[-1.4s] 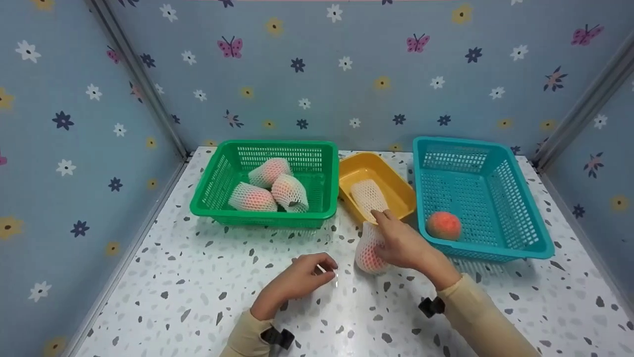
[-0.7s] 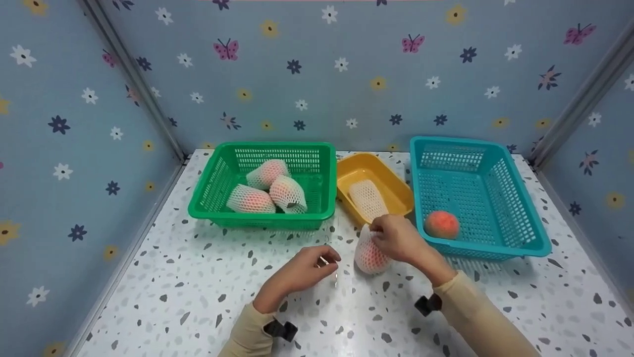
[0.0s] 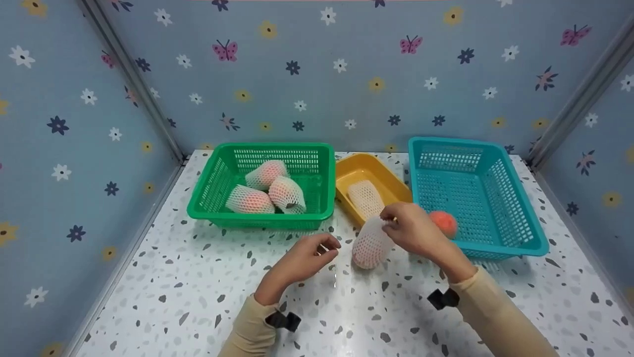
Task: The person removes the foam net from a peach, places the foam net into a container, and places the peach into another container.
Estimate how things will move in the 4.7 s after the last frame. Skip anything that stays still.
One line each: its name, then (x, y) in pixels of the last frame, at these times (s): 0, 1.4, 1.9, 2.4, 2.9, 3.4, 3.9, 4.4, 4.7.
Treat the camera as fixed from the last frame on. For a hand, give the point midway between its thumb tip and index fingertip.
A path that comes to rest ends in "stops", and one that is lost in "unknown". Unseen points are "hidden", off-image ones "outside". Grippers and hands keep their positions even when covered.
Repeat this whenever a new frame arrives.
white foam net: (371, 244) (364, 178) (359, 185) (359, 192) stops
left hand: (332, 245) (347, 217) (347, 220) (348, 225) (348, 228) stops
right hand: (375, 219) (370, 174) (361, 179) (358, 202) (354, 208) stops

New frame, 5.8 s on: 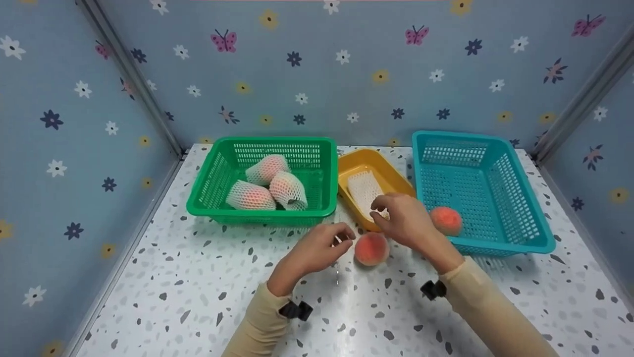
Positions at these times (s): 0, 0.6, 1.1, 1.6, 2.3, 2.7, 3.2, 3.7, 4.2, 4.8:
peach: (371, 249) (371, 250) (371, 250) (386, 247) (441, 205) (451, 205) (475, 206) (481, 216) (478, 223) (478, 226)
left hand: (346, 237) (337, 267) (335, 275) (335, 251) (352, 237) stops
right hand: (365, 208) (359, 244) (357, 248) (373, 243) (430, 201) (439, 198) (465, 197) (469, 209) (463, 216) (460, 218)

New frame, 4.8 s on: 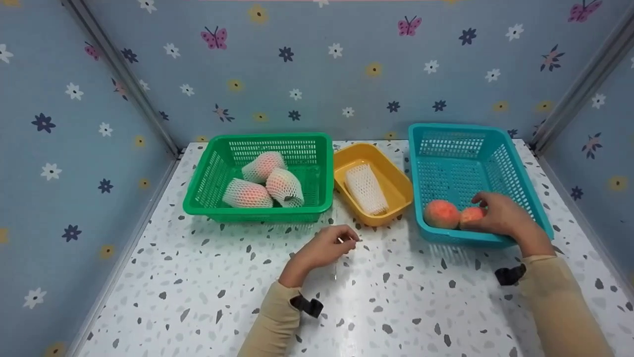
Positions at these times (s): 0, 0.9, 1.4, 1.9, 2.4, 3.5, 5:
peach: (282, 184) (282, 184) (282, 184) (282, 184) (282, 184) (286, 185) (328, 196)
white foam net: (285, 187) (285, 187) (285, 187) (285, 187) (285, 187) (293, 188) (325, 188)
left hand: (350, 237) (341, 238) (322, 212) (297, 181) (284, 180) (284, 181) (327, 192)
right hand: (457, 210) (413, 212) (367, 229) (366, 242) (368, 248) (378, 257) (389, 249)

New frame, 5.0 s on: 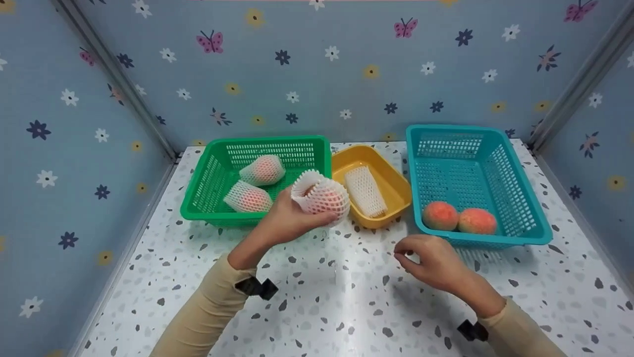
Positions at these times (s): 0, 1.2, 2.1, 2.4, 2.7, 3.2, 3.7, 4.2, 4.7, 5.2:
peach: (326, 200) (368, 239) (376, 245) stops
white foam net: (321, 196) (366, 235) (378, 241) (381, 240) (380, 241) (378, 245) (379, 248) (377, 249) (377, 248) (383, 240)
left hand: (325, 197) (365, 234) (376, 239) (375, 237) (373, 237) (354, 239) (343, 253) (340, 252) (336, 239) (333, 220)
right hand: (388, 252) (401, 252) (403, 259) (403, 259) (401, 257) (390, 242) (372, 229) (373, 230) (375, 224) (390, 213)

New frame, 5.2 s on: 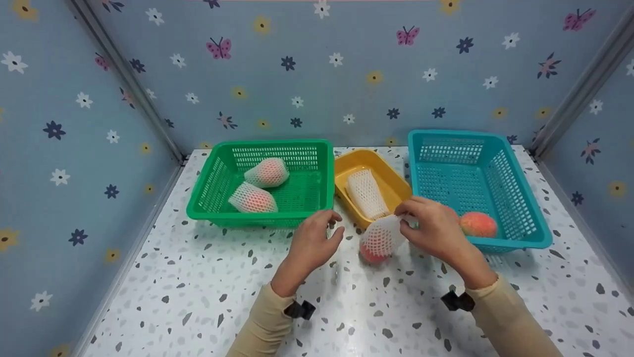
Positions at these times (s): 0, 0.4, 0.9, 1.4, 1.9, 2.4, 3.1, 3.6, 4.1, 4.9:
white foam net: (382, 237) (392, 225) (382, 192) (382, 166) (375, 171) (374, 189) stops
left hand: (335, 221) (335, 219) (333, 217) (337, 213) (343, 211) (350, 216) (350, 225) stops
right hand: (391, 215) (402, 208) (397, 180) (390, 155) (380, 163) (380, 184) (370, 201) (363, 207) stops

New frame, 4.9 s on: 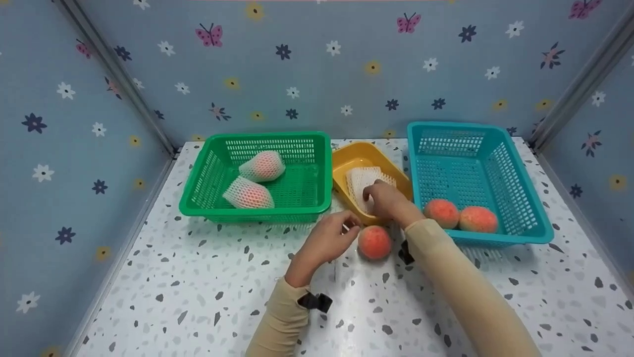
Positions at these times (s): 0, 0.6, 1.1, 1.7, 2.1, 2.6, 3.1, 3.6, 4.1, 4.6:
peach: (375, 242) (375, 242) (375, 242) (375, 243) (374, 244) (375, 243) (396, 238) (450, 210) (488, 199) (502, 200)
left hand: (352, 222) (349, 227) (342, 239) (337, 243) (335, 243) (339, 242) (348, 244) (354, 248) (364, 250) (361, 253)
right hand: (360, 199) (365, 198) (360, 211) (355, 235) (356, 238) (358, 240) (382, 236) (435, 206) (475, 194) (485, 196)

